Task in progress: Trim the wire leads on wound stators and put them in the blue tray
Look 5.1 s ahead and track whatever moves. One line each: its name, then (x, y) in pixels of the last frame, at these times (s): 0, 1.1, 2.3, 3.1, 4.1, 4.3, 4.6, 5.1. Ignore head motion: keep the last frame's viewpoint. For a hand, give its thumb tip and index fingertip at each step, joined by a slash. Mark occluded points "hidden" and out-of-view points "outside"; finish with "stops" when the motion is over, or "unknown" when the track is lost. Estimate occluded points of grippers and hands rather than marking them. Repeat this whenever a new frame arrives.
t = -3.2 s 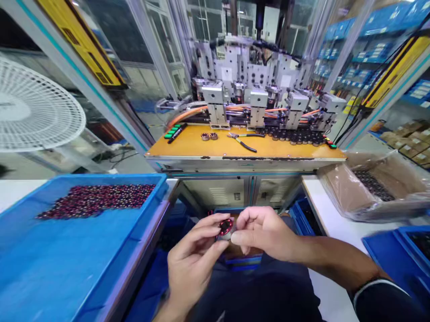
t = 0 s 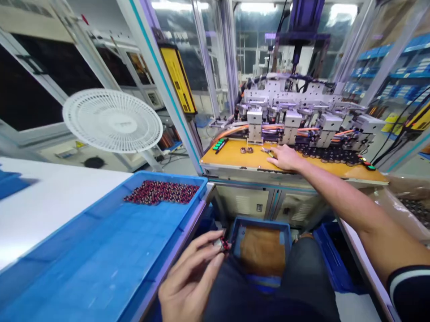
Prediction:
wound stator with red wire: (222, 245) (245, 241) (247, 244) (249, 250) (190, 275) (179, 280) (142, 232) (151, 209)
green and black cutting pliers: (272, 153) (276, 272) (289, 270) (281, 275) (284, 175) (280, 152) stops
left hand: (218, 258)/(221, 252) (242, 254)/(248, 247) (242, 258)/(232, 241) (242, 267)/(235, 249) unknown
right hand: (267, 160)/(271, 154) (290, 309)/(263, 281) (306, 309)/(274, 273) (297, 318)/(271, 291) (289, 186)/(280, 165) (278, 158)/(278, 149) (276, 158)/(278, 155) (276, 157)/(279, 154)

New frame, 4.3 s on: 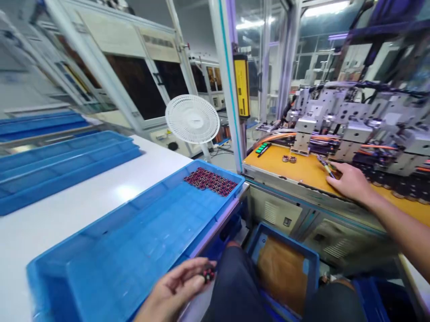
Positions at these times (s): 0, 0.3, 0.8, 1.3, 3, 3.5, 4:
wound stator with red wire: (208, 273) (189, 211) (198, 192) hidden hidden hidden hidden
green and black cutting pliers: (330, 169) (325, 170) (326, 170) (325, 171) (318, 167) (321, 173) (321, 173)
wound stator with copper wire: (285, 158) (285, 158) (285, 158) (285, 158) hidden hidden (277, 255)
left hand: (205, 273)/(207, 263) (196, 211)/(192, 208) (206, 190)/(202, 187) (253, 167)/(249, 156) unknown
right hand: (327, 175)/(327, 164) (324, 174)/(325, 171) (324, 174)/(327, 170) (321, 174)/(324, 171) (312, 170)/(313, 162) unknown

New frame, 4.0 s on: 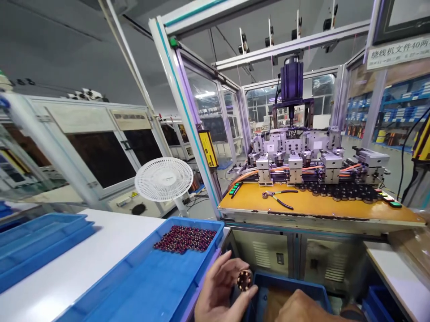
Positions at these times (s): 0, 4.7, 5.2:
wound stator with copper wire: (245, 280) outside outside
left hand: (247, 278)/(227, 252) outside/(271, 317) outside/(270, 308)
right hand: outside (286, 318)/outside (278, 314)/outside

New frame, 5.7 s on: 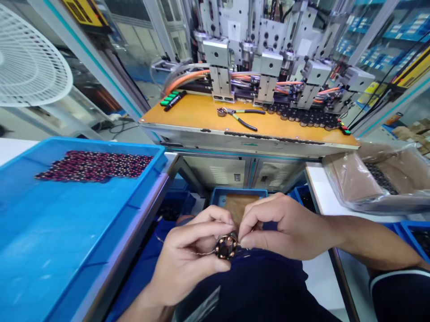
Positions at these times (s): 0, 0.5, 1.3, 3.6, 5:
wound stator with copper wire: (226, 247) (224, 240) (223, 233) (213, 247) (238, 223)
left hand: (230, 267)/(232, 229) (222, 261)/(232, 235) (228, 249)/(231, 228) (198, 266)/(225, 246) (214, 207)/(244, 218)
right hand: (239, 244)/(240, 249) (269, 236)/(257, 235) (238, 232)/(233, 232) (217, 251)/(227, 255) (248, 214)/(245, 222)

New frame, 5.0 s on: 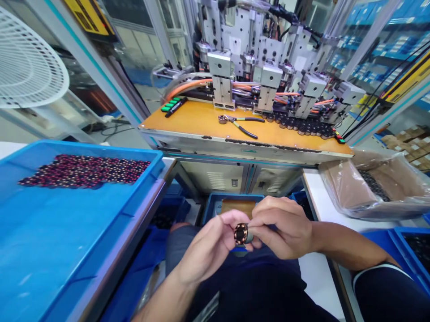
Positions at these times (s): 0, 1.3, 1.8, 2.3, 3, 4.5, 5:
wound stator with copper wire: (243, 233) (244, 225) (238, 220) (232, 220) (247, 216) (233, 228) (196, 217)
left hand: (219, 218)/(247, 227) (242, 232)/(248, 216) (238, 228)/(225, 222) (231, 233)/(225, 223) (246, 233)/(245, 212) (232, 244)/(239, 235) (192, 228)/(194, 224)
right hand: (253, 224)/(250, 233) (258, 224)/(256, 231) (252, 216)/(252, 224) (237, 229)/(241, 232) (253, 220)/(251, 212) (244, 231)/(253, 245) (237, 129)/(245, 123)

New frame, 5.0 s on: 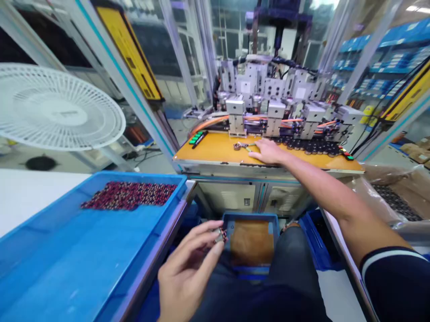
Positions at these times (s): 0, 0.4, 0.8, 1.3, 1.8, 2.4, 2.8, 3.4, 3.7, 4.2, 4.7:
green and black cutting pliers: (254, 148) (274, 172) (276, 255) (255, 256) (255, 257) (262, 251) (265, 260) (253, 262) (255, 264) (261, 249) (279, 248)
wound stator with copper wire: (221, 236) (210, 236) (228, 236) (224, 242) (223, 242) (224, 244) (224, 246) (225, 250) (225, 250) (219, 250) hidden
left hand: (218, 246)/(220, 242) (205, 244)/(205, 239) (222, 242)/(226, 237) (218, 252)/(221, 245) (219, 251)/(223, 244) (221, 251)/(226, 247) (223, 260)/(199, 246) (223, 262)/(200, 243) (225, 263)/(200, 243) (218, 260)/(210, 243) unknown
right hand: (250, 154)/(256, 148) (280, 180)/(276, 168) (286, 300)/(266, 250) (267, 304)/(239, 251) (268, 297)/(237, 264) (273, 281)/(249, 259) (283, 299)/(253, 251) (270, 309)/(241, 257) (269, 307)/(239, 271) (267, 280)/(249, 244) (280, 275)/(267, 241)

